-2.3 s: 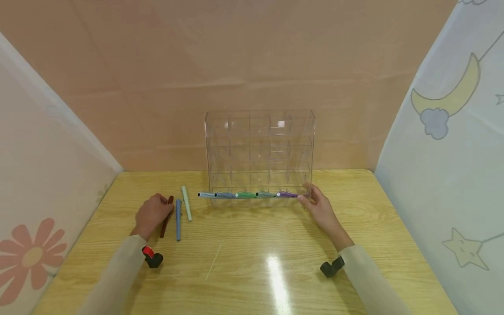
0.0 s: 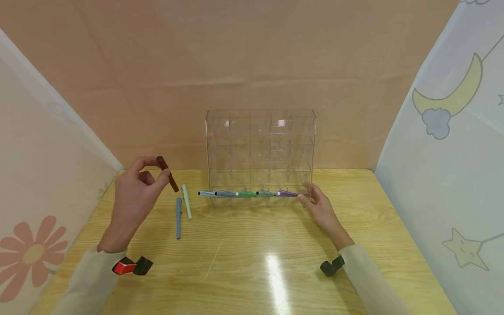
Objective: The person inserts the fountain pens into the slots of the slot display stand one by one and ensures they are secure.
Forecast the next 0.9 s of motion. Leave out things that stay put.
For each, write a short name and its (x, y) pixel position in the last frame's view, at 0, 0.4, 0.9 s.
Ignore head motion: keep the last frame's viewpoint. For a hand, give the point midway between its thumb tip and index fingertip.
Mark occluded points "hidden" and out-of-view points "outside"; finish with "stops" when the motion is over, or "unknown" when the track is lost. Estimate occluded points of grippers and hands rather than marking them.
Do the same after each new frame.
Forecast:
dark red fountain pen: (169, 174) (189, 171) (222, 163)
left hand: (167, 169) (185, 162) (218, 158)

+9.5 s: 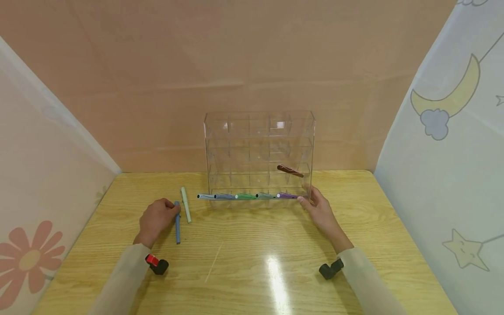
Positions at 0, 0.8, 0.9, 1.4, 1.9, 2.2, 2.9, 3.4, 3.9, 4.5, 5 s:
blue fountain pen: (177, 222) (169, 209) (167, 208) (163, 210) (164, 204) (166, 199) (175, 192) (188, 186) (210, 177) (233, 172) (247, 169)
left hand: (176, 211) (170, 211) (169, 210) (172, 199) (173, 192) (172, 190) (175, 184) (189, 178) (207, 172) (228, 171) (243, 167)

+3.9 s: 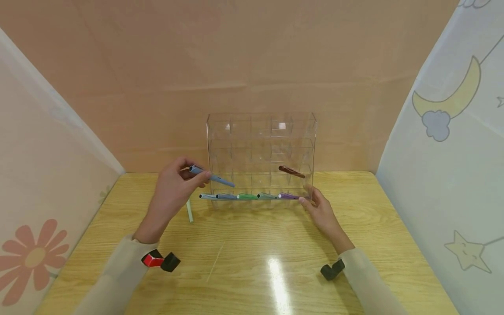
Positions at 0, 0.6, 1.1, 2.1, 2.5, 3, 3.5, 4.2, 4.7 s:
blue fountain pen: (212, 177) (235, 172) (249, 169) (260, 167) (265, 169) (271, 172) stops
left hand: (209, 172) (230, 171) (245, 167) (259, 166) (263, 169) (263, 168) (264, 171) (264, 171) (255, 171)

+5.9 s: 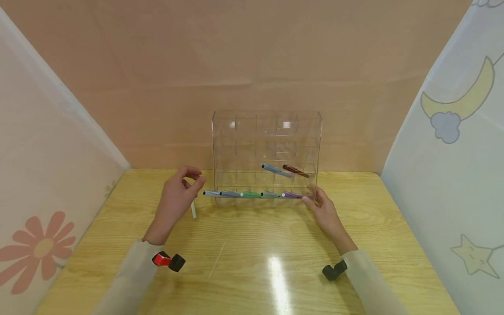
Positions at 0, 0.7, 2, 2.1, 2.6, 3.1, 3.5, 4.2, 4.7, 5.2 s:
pale green fountain pen: (193, 207) (193, 207) (191, 201) (191, 200) (186, 203) (181, 200) (176, 200) (169, 191) (174, 178) (196, 173)
left hand: (205, 177) (191, 188) (190, 190) (189, 190) (188, 190) (184, 185) (178, 184) (166, 181) (164, 171) (184, 167)

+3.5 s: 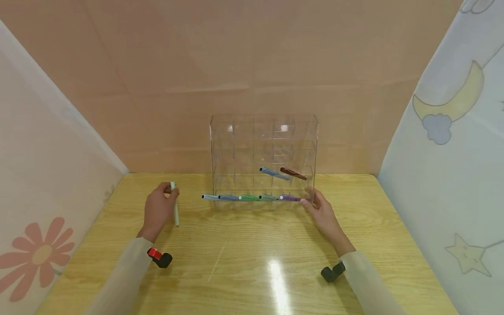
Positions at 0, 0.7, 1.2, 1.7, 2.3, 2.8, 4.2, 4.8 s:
pale green fountain pen: (175, 204) (168, 194) (173, 181) (194, 176) (218, 167) (235, 165) (252, 172) (255, 174)
left hand: (177, 188) (164, 185) (163, 175) (183, 171) (210, 162) (229, 161) (246, 170) (248, 173)

